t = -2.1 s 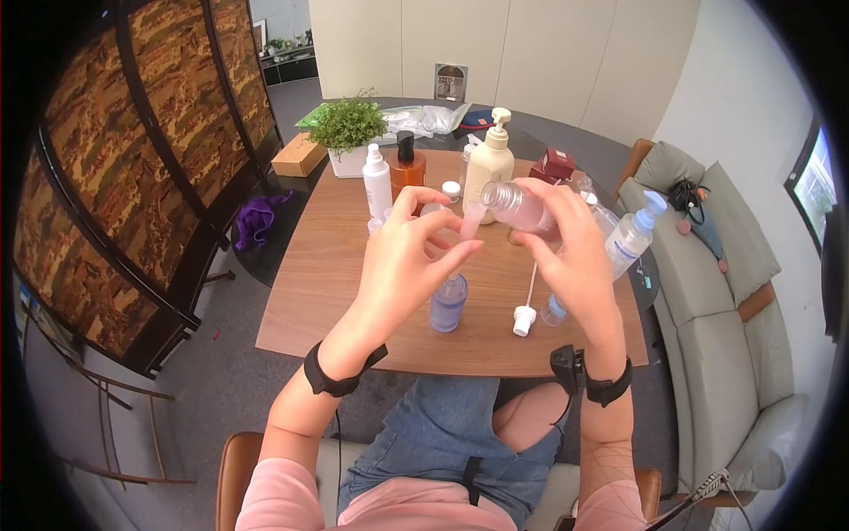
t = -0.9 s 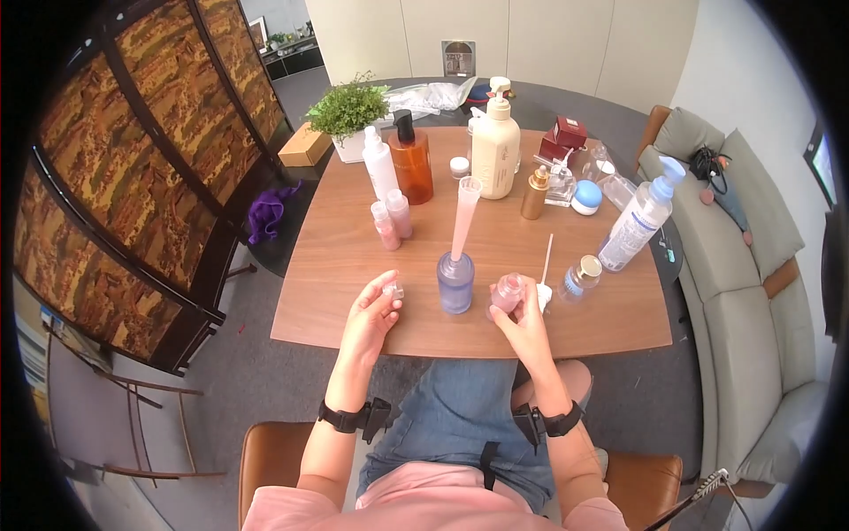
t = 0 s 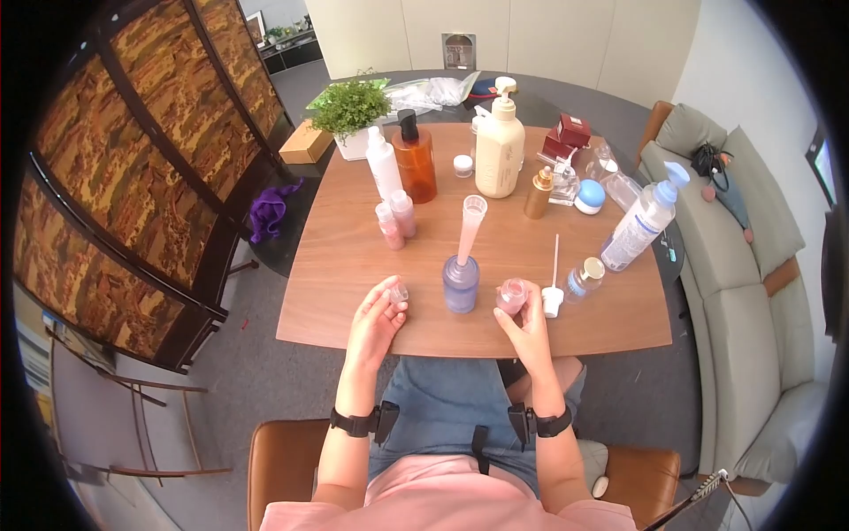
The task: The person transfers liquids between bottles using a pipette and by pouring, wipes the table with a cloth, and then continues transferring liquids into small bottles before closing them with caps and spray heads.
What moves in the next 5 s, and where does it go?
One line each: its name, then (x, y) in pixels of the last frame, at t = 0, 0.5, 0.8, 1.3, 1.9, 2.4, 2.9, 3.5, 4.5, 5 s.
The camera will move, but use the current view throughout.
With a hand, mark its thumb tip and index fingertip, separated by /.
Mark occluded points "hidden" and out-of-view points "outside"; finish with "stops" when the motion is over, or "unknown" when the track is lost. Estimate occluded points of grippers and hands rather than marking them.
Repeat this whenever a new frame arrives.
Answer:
clear bottle of pink liquid: (511, 297) (513, 297) (511, 299) (512, 299) (512, 300) (512, 300) (513, 300) (512, 301) (536, 243) (529, 205)
right hand: (494, 311)/(510, 284) (494, 312)/(511, 284) (494, 313)/(511, 285) (495, 316)/(507, 288) (496, 314)/(507, 287) (495, 315)/(508, 286) (495, 314)/(507, 287) (495, 314)/(507, 287) (516, 263)/(541, 215) (545, 232)/(531, 174)

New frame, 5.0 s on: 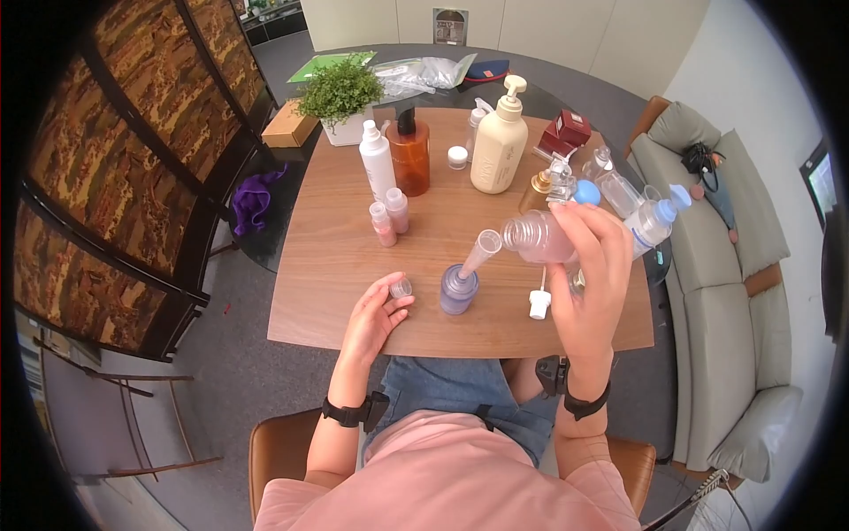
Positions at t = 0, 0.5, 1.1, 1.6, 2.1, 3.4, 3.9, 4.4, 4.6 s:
clear bottle of pink liquid: (544, 236) (543, 235) (542, 234) (543, 233) (543, 232) (553, 256) (509, 278) stops

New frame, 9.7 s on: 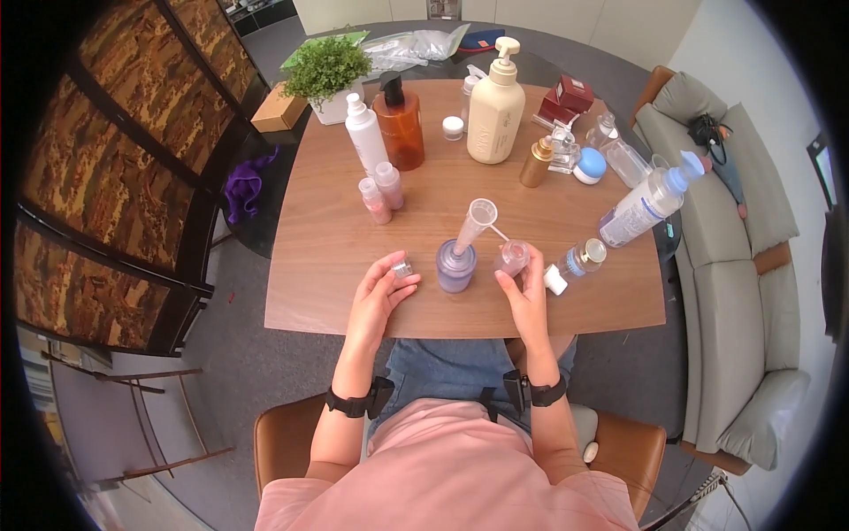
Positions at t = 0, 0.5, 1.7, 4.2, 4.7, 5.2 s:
clear bottle of pink liquid: (512, 259) (522, 259) (547, 209) (548, 200) (548, 228) (517, 256)
right hand: (495, 274)/(513, 244) (509, 267)/(525, 241) (551, 233)/(540, 172) (565, 222)/(540, 163) (523, 237)/(554, 199) (497, 267)/(518, 242)

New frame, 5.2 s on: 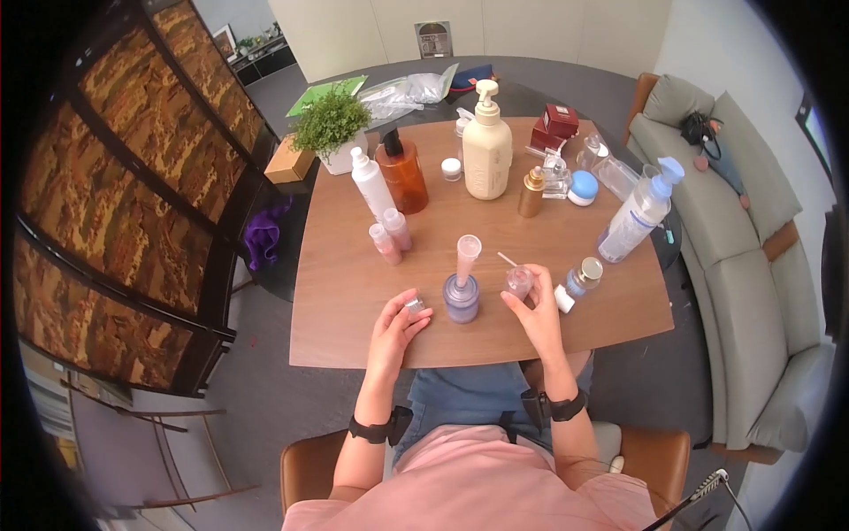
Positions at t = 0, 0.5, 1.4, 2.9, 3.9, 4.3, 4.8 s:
clear bottle of pink liquid: (519, 283) (518, 284) (518, 283) hidden (518, 283) (538, 276) (539, 268)

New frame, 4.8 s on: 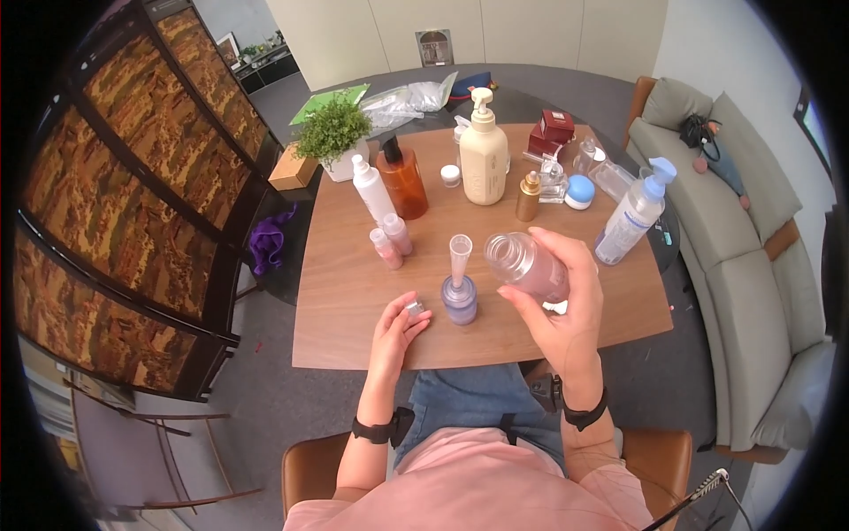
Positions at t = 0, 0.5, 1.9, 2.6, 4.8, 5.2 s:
clear bottle of pink liquid: (528, 265) (534, 251) (519, 231) (518, 230) hidden (521, 230)
right hand: (500, 293)/(537, 226) (520, 280)/(527, 225) (534, 256)/(507, 207) (536, 250)/(506, 204) unknown

